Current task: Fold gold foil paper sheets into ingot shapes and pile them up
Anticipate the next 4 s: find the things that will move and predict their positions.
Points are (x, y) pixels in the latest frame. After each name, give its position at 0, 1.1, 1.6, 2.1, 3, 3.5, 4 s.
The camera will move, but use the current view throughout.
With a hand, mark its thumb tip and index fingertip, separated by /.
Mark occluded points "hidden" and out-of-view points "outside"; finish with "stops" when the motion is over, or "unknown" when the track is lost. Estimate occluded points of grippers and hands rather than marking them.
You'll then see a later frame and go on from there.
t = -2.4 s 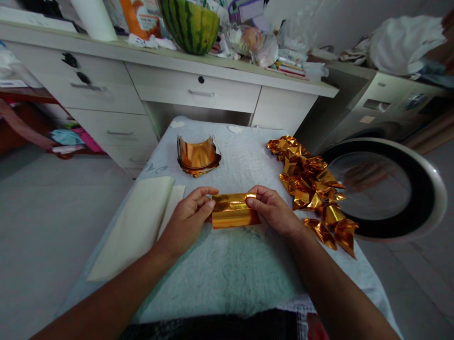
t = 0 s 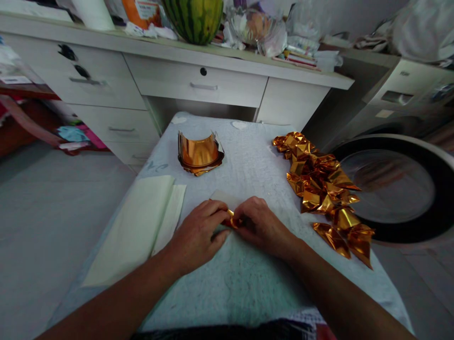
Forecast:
left hand: (224, 230)/(233, 224) (227, 218)/(228, 224) (225, 219)/(225, 221) (225, 219)/(233, 216) (224, 220)/(233, 216) (223, 220)/(234, 216) (223, 218)/(222, 192)
right hand: (237, 227)/(235, 224) (236, 216)/(239, 218) (236, 216)/(240, 218) (237, 215)/(241, 212) (243, 215)/(238, 198) (248, 216)/(239, 197) (236, 219)/(242, 195)

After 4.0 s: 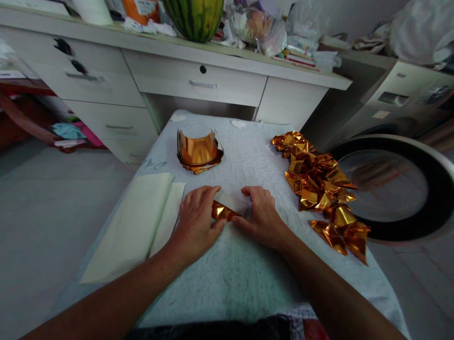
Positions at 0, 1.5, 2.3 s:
gold foil paper sheet: (226, 210) (230, 202) (235, 211)
left hand: (222, 216)/(221, 190) (222, 212)/(216, 180) (228, 228)/(237, 225)
right hand: (235, 217)/(241, 193) (245, 200)/(249, 202) (243, 206)/(240, 205)

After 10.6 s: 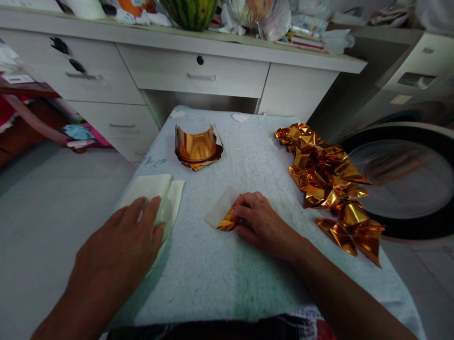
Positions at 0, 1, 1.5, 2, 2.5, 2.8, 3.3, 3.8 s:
folded pale green paper: (150, 203) (135, 226) stops
left hand: (160, 223)/(159, 203) (220, 229)/(220, 231) (220, 225)/(220, 231) (219, 223)/(218, 230) (218, 224)/(218, 228) (217, 223)/(221, 222) (217, 225)/(228, 217) (217, 225)/(227, 217)
right hand: (238, 227)/(234, 225) (236, 224)/(233, 227) (232, 222)/(232, 225) (231, 220)/(234, 224) (232, 218)/(234, 223) (232, 219)/(234, 222) (232, 217)/(232, 215) (232, 220)/(229, 206)

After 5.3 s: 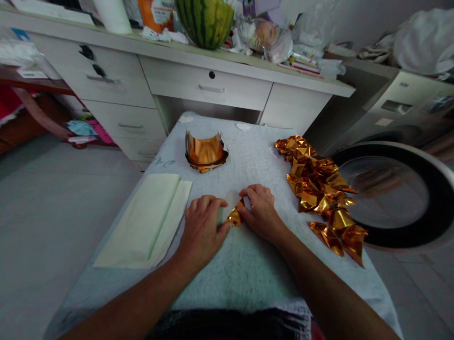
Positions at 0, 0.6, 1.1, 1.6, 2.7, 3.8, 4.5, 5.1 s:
gold foil paper sheet: (233, 212) (234, 211) (233, 209) (240, 197) (238, 195) (228, 204) stops
left hand: (226, 221)/(227, 208) (225, 221)/(228, 202) (225, 221)/(223, 193) (228, 193)/(215, 176) (234, 198)/(233, 182) (224, 202)/(234, 195) (224, 210)/(234, 203) (223, 214)/(225, 218)
right hand: (241, 207)/(240, 197) (246, 204)/(241, 197) (248, 206)/(243, 197) (248, 205)/(250, 199) (245, 206)/(246, 188) (237, 219)/(231, 223) (234, 214)/(233, 215) (231, 214)/(232, 212)

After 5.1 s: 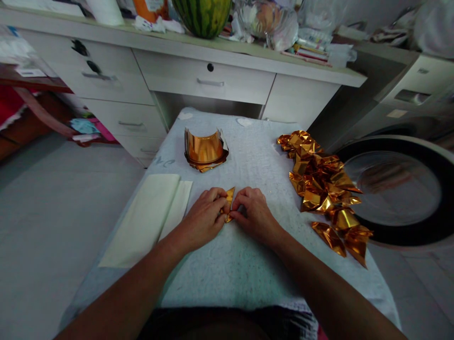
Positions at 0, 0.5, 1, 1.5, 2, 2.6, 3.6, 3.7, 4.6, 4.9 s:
right hand: (232, 214)/(233, 212) (234, 212)/(233, 212) (234, 211)/(234, 210) (234, 212)/(234, 211) (234, 212)/(234, 211) (232, 214)/(234, 212) (235, 212)/(236, 202) (237, 210)/(239, 199) (240, 195)/(232, 195) (237, 198)/(231, 190)

